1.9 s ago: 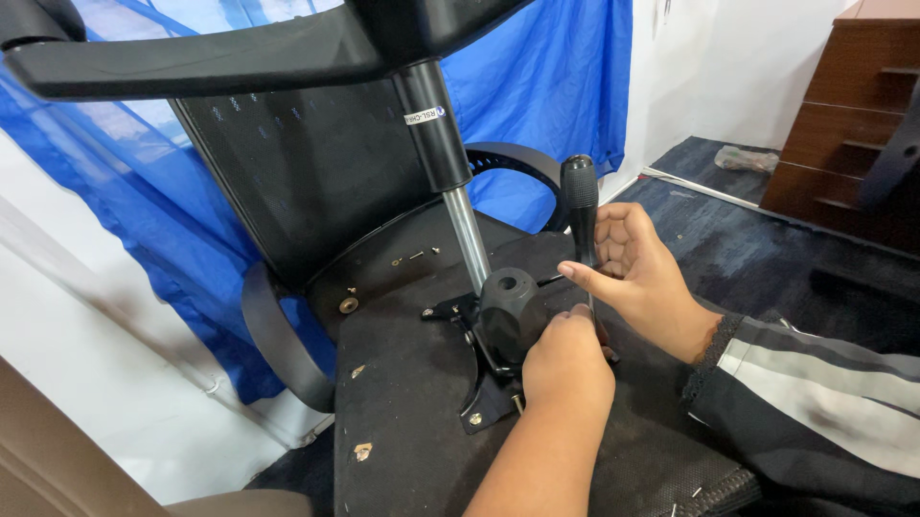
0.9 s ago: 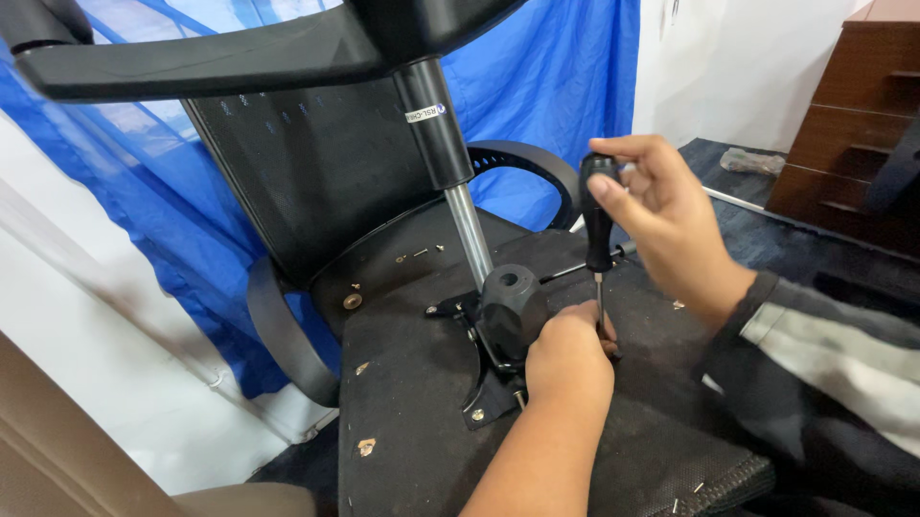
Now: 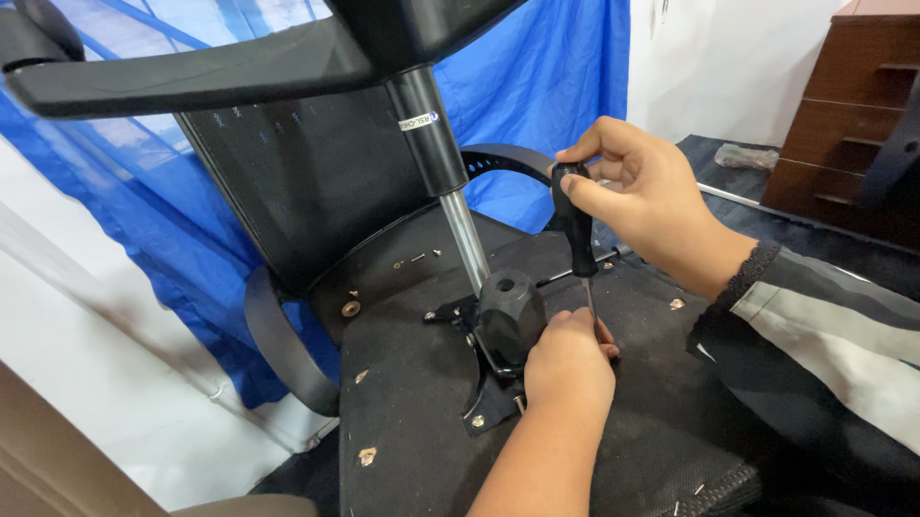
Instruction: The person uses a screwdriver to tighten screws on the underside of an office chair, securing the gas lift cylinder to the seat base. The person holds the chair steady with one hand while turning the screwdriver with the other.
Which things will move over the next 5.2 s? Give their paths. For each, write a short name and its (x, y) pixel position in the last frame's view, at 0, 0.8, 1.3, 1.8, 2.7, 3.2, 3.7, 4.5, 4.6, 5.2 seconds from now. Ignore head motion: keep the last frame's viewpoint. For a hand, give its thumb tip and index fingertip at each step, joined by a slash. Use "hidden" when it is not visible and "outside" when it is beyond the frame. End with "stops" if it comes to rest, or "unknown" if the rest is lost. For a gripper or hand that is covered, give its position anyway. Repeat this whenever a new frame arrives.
black-handled screwdriver: (579, 244) (586, 248) (584, 246) (601, 241) (593, 243) stops
right hand: (565, 186)/(566, 170) (546, 201)/(576, 174) (573, 179)/(571, 162) (575, 174)/(599, 166) (554, 189)/(576, 166) (551, 202)/(561, 160) (560, 200)/(564, 164) (557, 219)/(555, 164) (557, 218)/(553, 162) (566, 260)/(586, 179)

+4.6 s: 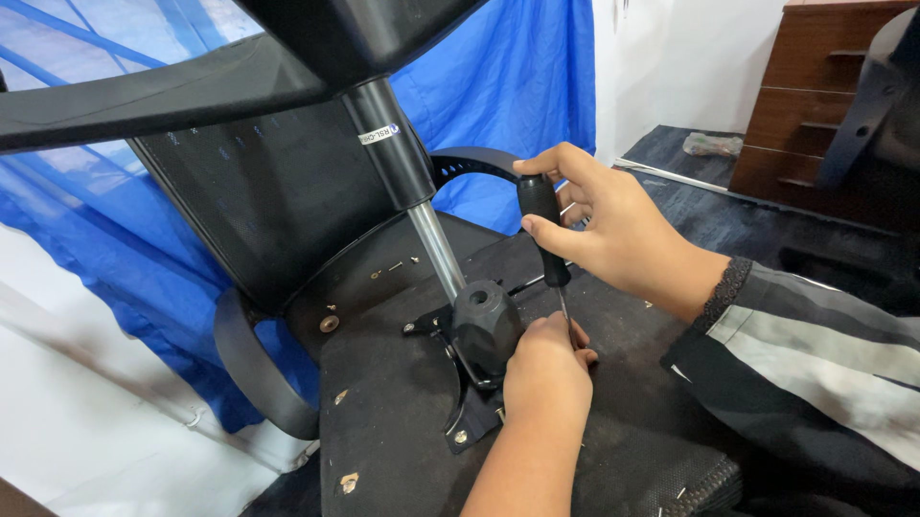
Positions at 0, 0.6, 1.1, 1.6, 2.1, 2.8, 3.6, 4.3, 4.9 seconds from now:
black-handled screwdriver: (552, 257) (559, 253) (568, 247) (563, 252) (565, 252) (560, 252) (575, 251) (624, 241) (616, 241)
right hand: (525, 227)/(517, 171) (538, 268)/(553, 185) (554, 265)/(566, 213) (551, 271)/(565, 212) (546, 234)/(560, 148) (525, 193)/(543, 170) (578, 175)/(557, 155) (660, 163)/(650, 152) (657, 166)/(636, 154)

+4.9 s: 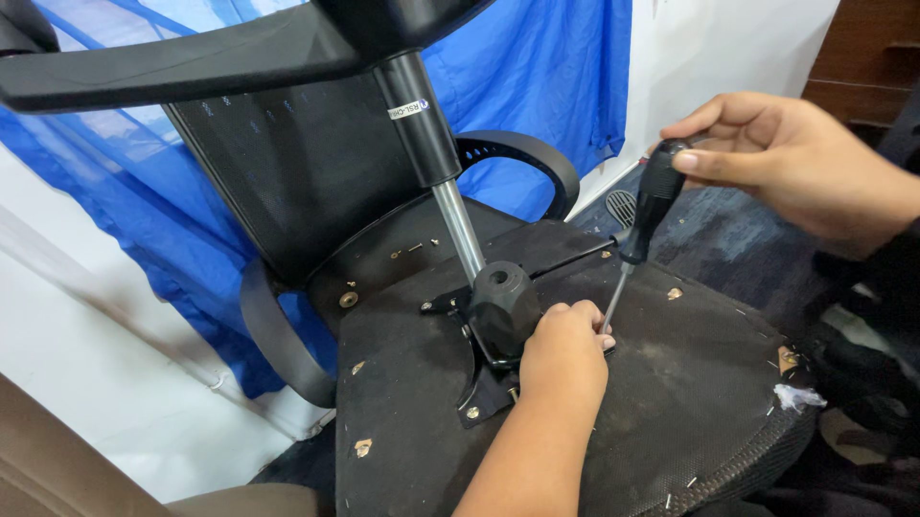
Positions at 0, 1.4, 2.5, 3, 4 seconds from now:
black-handled screwdriver: (641, 234) (573, 235) (581, 235) (576, 234) (570, 242)
left hand: (609, 335)/(601, 330) (608, 336)/(594, 331) (609, 335)/(590, 324) (607, 332)/(588, 322) (578, 296)/(590, 296)
right hand: (689, 158)/(669, 146) (550, 146)/(543, 148) (547, 180)/(554, 147) (538, 172)/(540, 147) (545, 170)/(522, 160)

